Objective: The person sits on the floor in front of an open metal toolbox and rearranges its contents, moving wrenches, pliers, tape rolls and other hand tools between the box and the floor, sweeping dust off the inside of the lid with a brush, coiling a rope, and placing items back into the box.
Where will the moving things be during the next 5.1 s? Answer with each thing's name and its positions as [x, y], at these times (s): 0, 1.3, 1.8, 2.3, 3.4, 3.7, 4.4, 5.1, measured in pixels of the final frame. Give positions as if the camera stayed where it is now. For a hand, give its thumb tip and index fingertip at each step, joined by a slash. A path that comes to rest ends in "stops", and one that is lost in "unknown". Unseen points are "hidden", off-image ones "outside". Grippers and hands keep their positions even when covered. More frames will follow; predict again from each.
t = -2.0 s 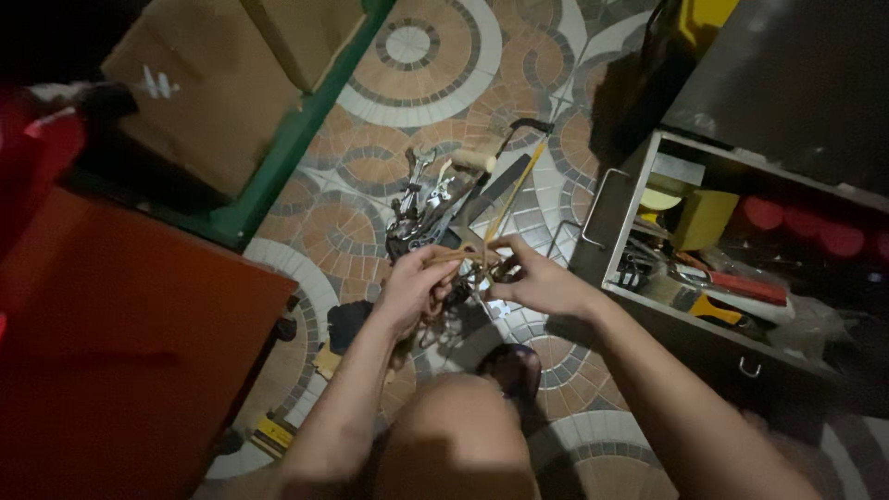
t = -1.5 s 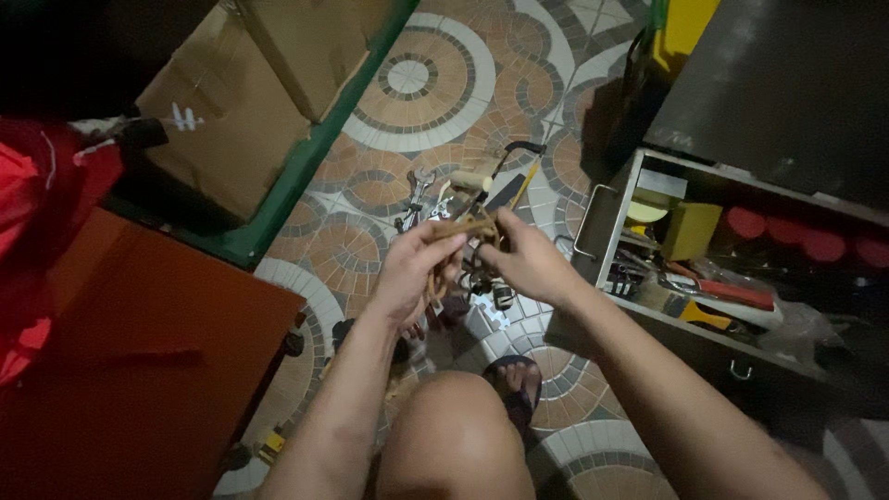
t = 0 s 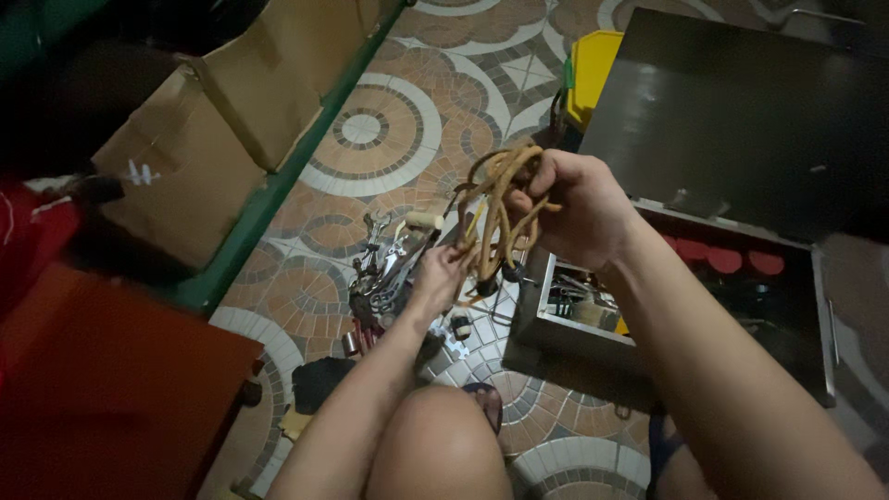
tan rope bundle: [500, 215] [480, 215] [509, 238] [664, 221] [781, 356] [773, 348] [724, 346] [724, 346]
left hand: [473, 257]/[471, 257] [484, 220]/[491, 210] [537, 271]/[522, 261] [662, 274]/[648, 263] [769, 352]/[764, 341] [753, 334]/[761, 313] [568, 310]/[561, 298] [542, 308]/[533, 291]
right hand: [537, 179]/[522, 181] [482, 304]/[483, 257] [522, 301]/[545, 245] [680, 255]/[675, 194] [793, 361]/[788, 320] [837, 374]/[807, 327] [617, 291]/[599, 274] [584, 256]/[591, 248]

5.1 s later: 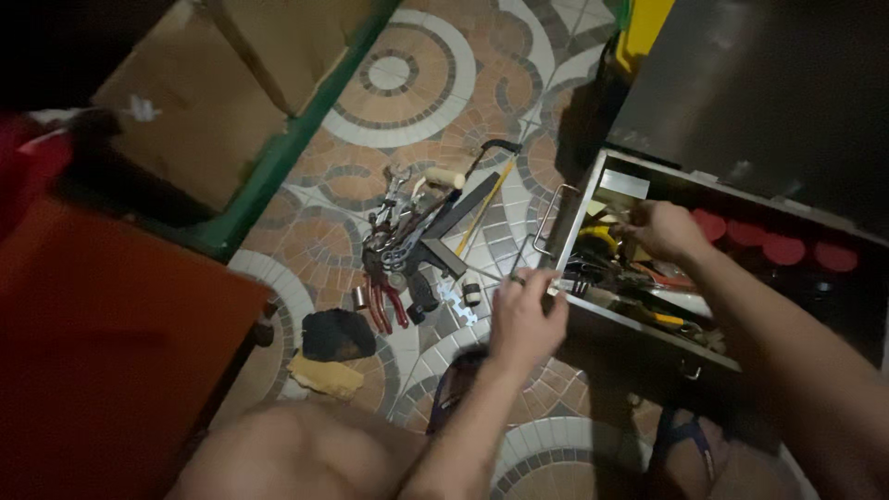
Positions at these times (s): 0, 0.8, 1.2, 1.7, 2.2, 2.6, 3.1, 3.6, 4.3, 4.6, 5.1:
dark needle-nose pliers: [621, 225] [393, 227] [290, 302] [275, 338] [338, 292] [393, 272] [420, 243] [455, 324] [469, 328] [460, 329] [458, 331]
black sandpaper with yellow backing: [338, 335] [338, 335] [338, 335] [340, 324] [450, 271] [493, 223] [442, 247] [486, 318] [510, 312] [491, 317] [484, 320]
left hand: [562, 294]/[554, 273] [398, 291]/[378, 190] [290, 322]/[274, 302] [281, 355]/[265, 352] [349, 308]/[332, 296] [409, 293]/[398, 270] [434, 266]/[426, 236] [469, 338]/[462, 321] [472, 341]/[472, 325] stops
right hand: [617, 233]/[627, 224] [432, 252]/[430, 212] [365, 267]/[347, 245] [351, 313]/[340, 287] [456, 268]/[456, 271] [519, 243]/[508, 216] [467, 289]/[435, 239] [485, 339]/[474, 316] [497, 337]/[487, 306] [485, 342]/[477, 314] [480, 343]/[473, 317]

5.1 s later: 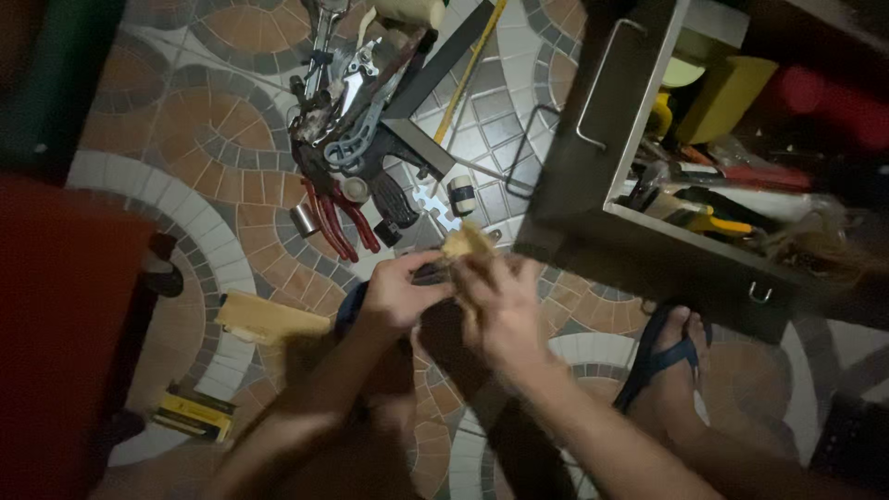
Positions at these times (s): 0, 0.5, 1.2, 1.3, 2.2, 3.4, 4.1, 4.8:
dark needle-nose pliers: [435, 271] [434, 270] [439, 272] [439, 273] [463, 267] [470, 324] [467, 324] [496, 317]
black sandpaper with yellow backing: [468, 247] [467, 245] [480, 245] [477, 246] [516, 265] [511, 322] [500, 312] [560, 294]
left hand: [455, 287]/[451, 258] [455, 285]/[451, 255] [457, 295]/[450, 265] [463, 293]/[455, 260] [476, 296]/[468, 252] [489, 334]/[483, 303] [493, 336]/[483, 299] [500, 351]/[489, 312]
right hand: [474, 294]/[462, 260] [475, 302]/[460, 262] [493, 288]/[475, 261] [480, 290]/[467, 256] [504, 312]/[497, 264] [508, 362]/[507, 318] [505, 364]/[495, 320] [560, 324]/[550, 286]

